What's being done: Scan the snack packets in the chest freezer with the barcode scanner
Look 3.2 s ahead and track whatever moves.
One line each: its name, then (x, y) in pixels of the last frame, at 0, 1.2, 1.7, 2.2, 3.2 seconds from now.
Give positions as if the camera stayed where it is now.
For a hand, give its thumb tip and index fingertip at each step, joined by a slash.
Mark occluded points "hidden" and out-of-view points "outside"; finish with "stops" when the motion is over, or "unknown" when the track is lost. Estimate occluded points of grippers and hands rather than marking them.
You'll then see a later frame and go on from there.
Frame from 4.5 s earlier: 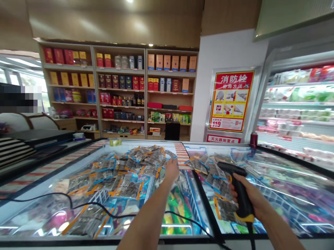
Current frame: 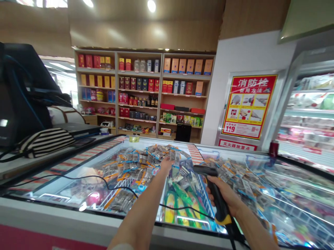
black and yellow barcode scanner: (214, 190) (206, 184) (239, 181) (288, 196) (224, 181)
blue-edged snack packet: (174, 156) (172, 154) (191, 157) (216, 160) hidden
left hand: (174, 162)/(174, 160) (171, 159)/(171, 155) (192, 161)/(192, 158) (223, 169)/(223, 165) (180, 174)/(180, 173)
right hand: (206, 177)/(205, 182) (200, 172)/(198, 178) (232, 172)/(232, 176) (276, 184)/(278, 188) (218, 171)/(218, 177)

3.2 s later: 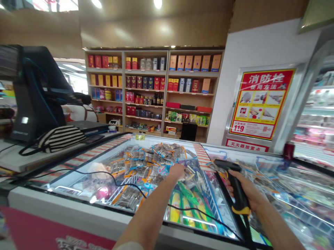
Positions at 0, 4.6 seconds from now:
black and yellow barcode scanner: (235, 183) (215, 192)
left hand: (186, 174)/(186, 172) (174, 165)/(170, 155)
right hand: (227, 172)/(228, 178) (207, 179)/(207, 186)

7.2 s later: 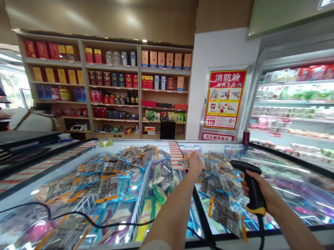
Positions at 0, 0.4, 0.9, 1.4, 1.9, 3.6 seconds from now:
black and yellow barcode scanner: (252, 185) (218, 183) (167, 187) (167, 189) (172, 188) (189, 189)
orange-edged snack packet: (65, 233) (65, 233) (65, 233) (69, 237) (117, 188) (152, 177)
right hand: (242, 173)/(244, 177) (211, 171)/(211, 176) (162, 175)/(162, 183) (159, 177)/(161, 183) (165, 176)/(165, 181) (182, 176)/(182, 182)

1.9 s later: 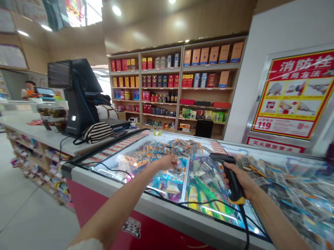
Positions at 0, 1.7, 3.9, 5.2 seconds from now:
black and yellow barcode scanner: (231, 176) (250, 183) (302, 189) (236, 184)
orange-edged snack packet: (178, 165) (201, 165) hidden hidden
left hand: (173, 170)/(177, 170) (198, 161)/(198, 158) unknown
right hand: (223, 165)/(223, 169) (241, 170)/(241, 175) (291, 174)/(291, 179) (227, 169)/(227, 176)

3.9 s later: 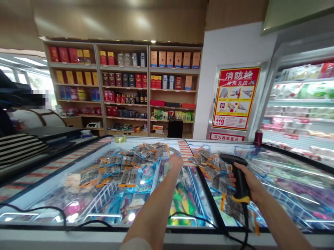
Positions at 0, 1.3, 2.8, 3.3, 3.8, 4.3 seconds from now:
black and yellow barcode scanner: (239, 176) (192, 186) (254, 180) (261, 183) (211, 175) (191, 184)
blue-edged snack packet: hidden (159, 159) (201, 152) (206, 155) hidden hidden
right hand: (232, 165)/(232, 169) (185, 172)/(185, 179) (244, 169)/(246, 174) (252, 172)/(253, 175) (204, 165)/(204, 170) (185, 171)/(185, 177)

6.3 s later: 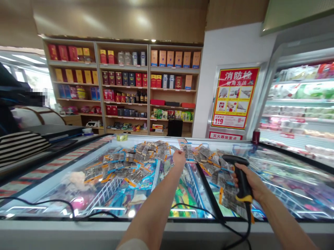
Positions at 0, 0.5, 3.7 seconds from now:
black and yellow barcode scanner: (241, 176) (268, 184) (226, 172)
right hand: (233, 166)/(234, 170) (258, 174)/(259, 177) (218, 162)/(220, 167)

